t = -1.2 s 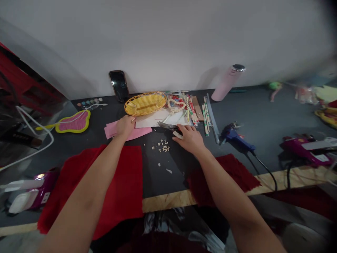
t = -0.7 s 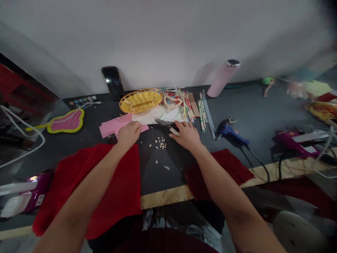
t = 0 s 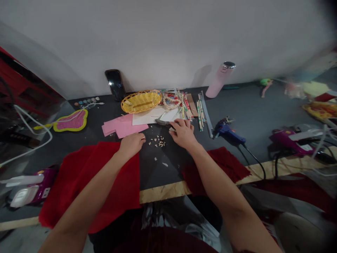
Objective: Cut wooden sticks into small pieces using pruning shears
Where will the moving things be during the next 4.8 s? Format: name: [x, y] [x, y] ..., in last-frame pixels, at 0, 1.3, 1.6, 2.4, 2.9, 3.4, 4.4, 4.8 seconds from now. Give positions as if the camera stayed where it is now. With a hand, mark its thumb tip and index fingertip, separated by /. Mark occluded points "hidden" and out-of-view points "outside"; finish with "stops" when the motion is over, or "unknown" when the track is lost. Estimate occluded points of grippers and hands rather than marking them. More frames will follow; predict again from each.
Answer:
short wooden stick: hidden hidden hidden [133, 141] [137, 145] [138, 144] [139, 143] [126, 137]
left hand: [145, 140]/[145, 141] [156, 138]/[157, 138] [157, 137]/[158, 138] [138, 141]/[139, 142] [141, 144]/[143, 145] [141, 145]/[143, 145] [141, 144]/[143, 143] [127, 135]/[130, 135]
right hand: [171, 131]/[170, 124] [171, 133]/[170, 124] [171, 134]/[170, 124] [168, 142]/[164, 142] [166, 142]/[165, 143] [162, 140]/[159, 141] [160, 143]/[159, 144] [164, 135]/[161, 134]

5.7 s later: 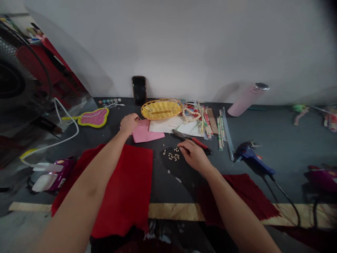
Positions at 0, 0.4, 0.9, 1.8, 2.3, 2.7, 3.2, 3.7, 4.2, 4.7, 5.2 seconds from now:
pruning shears with red and white handles: [189, 138] [189, 138] [187, 139] [192, 133] [171, 144] [169, 146] [169, 146] [168, 148] stops
short wooden stick: [138, 119] [137, 124] [159, 144] [150, 140] [150, 141] [150, 144] [150, 144] [150, 145] stops
left hand: [137, 120]/[138, 119] [139, 124]/[141, 121] [159, 147]/[163, 143] [151, 142]/[153, 141] [151, 142]/[154, 144] [155, 146]/[156, 149] [155, 146]/[156, 150] [154, 147]/[155, 151] [154, 148]/[155, 155] [156, 147]/[155, 150] [155, 149]/[156, 152]
right hand: [182, 149]/[177, 147] [188, 147]/[185, 143] [192, 147]/[194, 147] [188, 157]/[186, 145] [185, 160]/[173, 146] [184, 160]/[172, 148] [180, 159]/[174, 141] stops

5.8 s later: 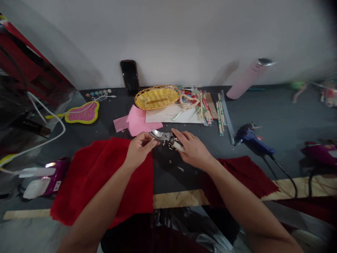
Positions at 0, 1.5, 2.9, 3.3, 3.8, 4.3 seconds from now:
left hand: [156, 141]/[154, 142] [156, 142]/[158, 146] [155, 143]/[158, 145] [157, 144]/[157, 149] [155, 140]/[157, 143] [156, 143]/[156, 145]

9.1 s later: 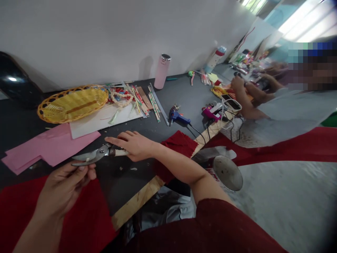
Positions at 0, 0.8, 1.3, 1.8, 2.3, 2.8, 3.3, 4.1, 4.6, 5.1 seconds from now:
pruning shears with red and white handles: [106, 151] [109, 152] [109, 151] [110, 154] [110, 151] [131, 120] [134, 121] stops
short wooden stick: [87, 160] [78, 167] [77, 166] [79, 168] [80, 165] [78, 156] [76, 156] [93, 162] [108, 155] [99, 156]
left hand: [94, 165]/[89, 164] [86, 167]/[92, 169] [86, 163]/[92, 167] [86, 167]/[93, 170] [80, 164]/[90, 164] [85, 156]/[87, 154] [83, 158]/[87, 154] [94, 164]/[101, 159] [106, 155]/[110, 147] [101, 157]/[107, 147]
right hand: [127, 150]/[106, 138] [127, 155]/[106, 143] [128, 153]/[107, 143] [129, 158]/[106, 148] [128, 151]/[109, 141] [133, 130]/[136, 116] [108, 123]/[103, 121] [119, 141]/[113, 142] [116, 144]/[110, 143] unknown

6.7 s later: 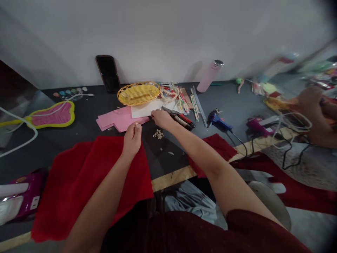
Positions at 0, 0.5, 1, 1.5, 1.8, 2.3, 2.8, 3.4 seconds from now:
short wooden stick: [136, 126] [137, 126] [138, 125] [139, 128] [140, 130] [141, 133] stops
left hand: [139, 125]/[142, 123] [140, 125]/[142, 123] [141, 126]/[144, 125] [153, 136]/[158, 135] [155, 136]/[156, 135] [153, 131]/[152, 132] [153, 130]/[151, 131] [155, 133]/[152, 132]
right hand: [154, 118]/[153, 118] [167, 128]/[163, 128] [167, 130]/[164, 131] [179, 116]/[175, 116] [184, 117]/[181, 116] [173, 124]/[168, 125] [170, 129]/[163, 130] [168, 128]/[164, 129]

